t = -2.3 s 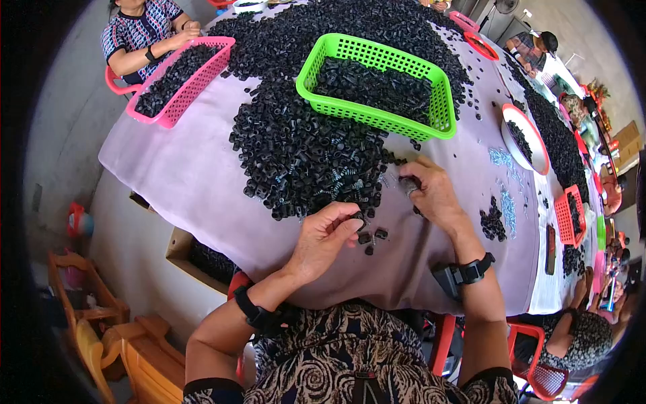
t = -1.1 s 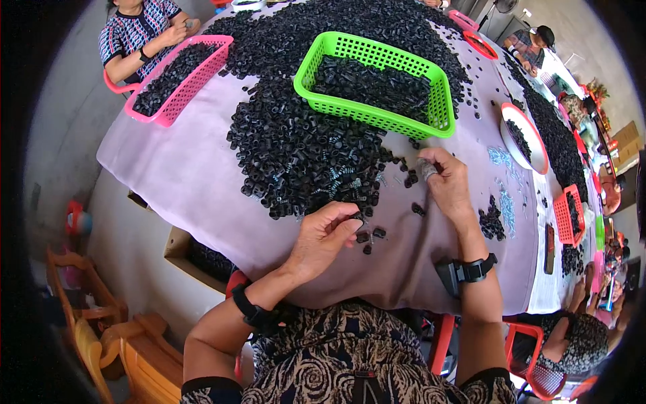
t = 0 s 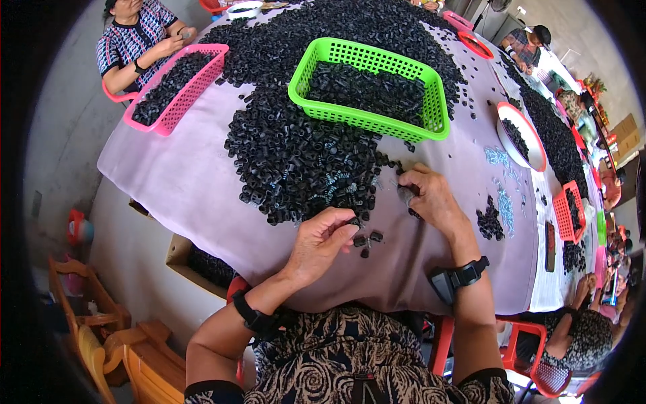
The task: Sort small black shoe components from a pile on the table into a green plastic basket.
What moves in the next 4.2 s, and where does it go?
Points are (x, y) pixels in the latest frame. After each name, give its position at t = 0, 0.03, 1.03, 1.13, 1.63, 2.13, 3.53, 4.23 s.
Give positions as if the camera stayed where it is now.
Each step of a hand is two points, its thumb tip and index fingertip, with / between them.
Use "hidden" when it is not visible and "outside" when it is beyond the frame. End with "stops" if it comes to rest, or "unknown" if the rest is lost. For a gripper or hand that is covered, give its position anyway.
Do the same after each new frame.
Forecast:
left hand: (352, 229)/(355, 215) (352, 228)/(355, 215) (356, 231)/(361, 218) (355, 231)/(360, 218) (354, 230)/(358, 219) (349, 227)/(354, 220) (366, 255)/(371, 219) (344, 224)/(351, 215)
right hand: (415, 198)/(406, 183) (414, 198)/(406, 183) (363, 225)/(365, 215) (362, 226)/(366, 215) (361, 228)/(367, 217) (365, 228)/(366, 223) (366, 253)/(364, 262) (423, 148)/(422, 158)

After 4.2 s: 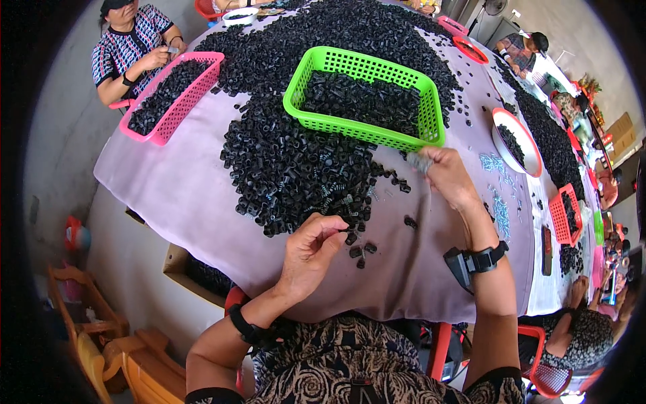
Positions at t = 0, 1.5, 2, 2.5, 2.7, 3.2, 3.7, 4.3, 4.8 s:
small black shoe component: hidden (346, 231) (347, 229) (346, 227) (344, 226) (336, 222) stops
left hand: (340, 235)/(347, 227) (339, 230)/(349, 224) (345, 233)/(351, 224) (340, 233)/(346, 219) (340, 233)/(345, 220) (337, 229)/(341, 217) stops
right hand: (419, 158)/(417, 168) (396, 205)/(385, 190) (392, 203)/(382, 194) (357, 223)/(347, 213) (356, 222)/(345, 213) (351, 231)/(338, 214) (370, 218)/(360, 207) (396, 189)/(390, 181) (391, 210)/(375, 195)

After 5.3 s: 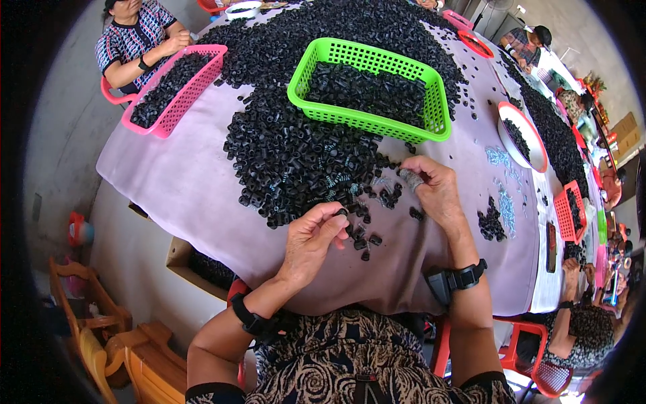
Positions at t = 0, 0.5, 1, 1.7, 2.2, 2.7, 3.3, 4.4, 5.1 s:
small black shoe component: (341, 212) (343, 212) (343, 213) (343, 213) (343, 213) (345, 213) hidden (348, 218) (352, 223)
right hand: (415, 182)/(404, 168) (404, 196)/(387, 183) (416, 185)/(405, 169) (412, 192)/(397, 177) (406, 193)/(393, 177) (412, 185)/(403, 171) (416, 200)/(404, 190) (360, 215)/(351, 204) (358, 226)/(362, 214)

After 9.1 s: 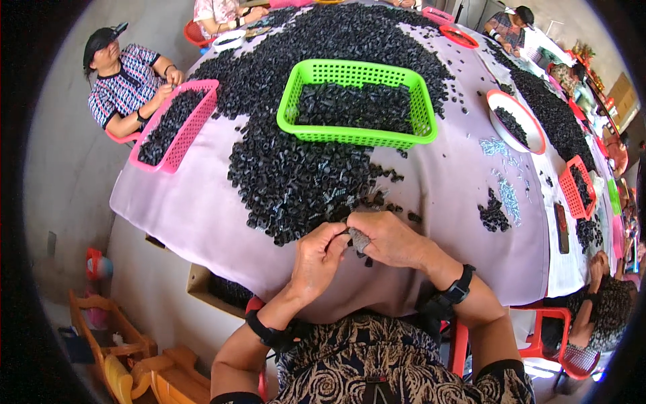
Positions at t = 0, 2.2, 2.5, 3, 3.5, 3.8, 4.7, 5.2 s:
left hand: (344, 238)/(350, 235) (340, 237)/(344, 227) (330, 224)/(334, 218) (338, 231)/(342, 225) (343, 234)/(348, 230) (326, 221)/(329, 215) (334, 226)/(337, 222) (347, 236)/(351, 230)
right hand: (358, 240)/(359, 232) (406, 113)/(390, 146) (401, 165)/(395, 168) (420, 223)/(414, 212) (414, 208)/(405, 199) (396, 230)/(386, 219) (404, 223)/(392, 215) (394, 226)/(384, 214)

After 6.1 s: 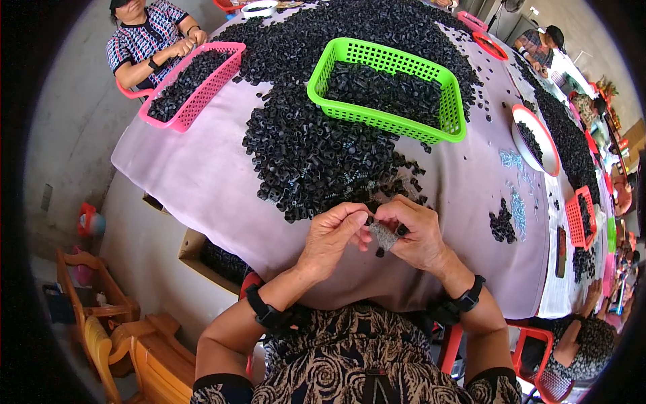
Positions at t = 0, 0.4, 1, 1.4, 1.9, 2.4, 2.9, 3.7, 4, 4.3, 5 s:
right hand: (375, 231)/(379, 216) (389, 222)/(386, 208) (407, 216)/(393, 195) (409, 212)/(397, 191) (380, 219)/(376, 206) (383, 223)/(375, 207) (380, 224)/(376, 208) (377, 226)/(375, 208) (379, 225)/(377, 208) (385, 227)/(374, 209) (427, 195)/(413, 178)

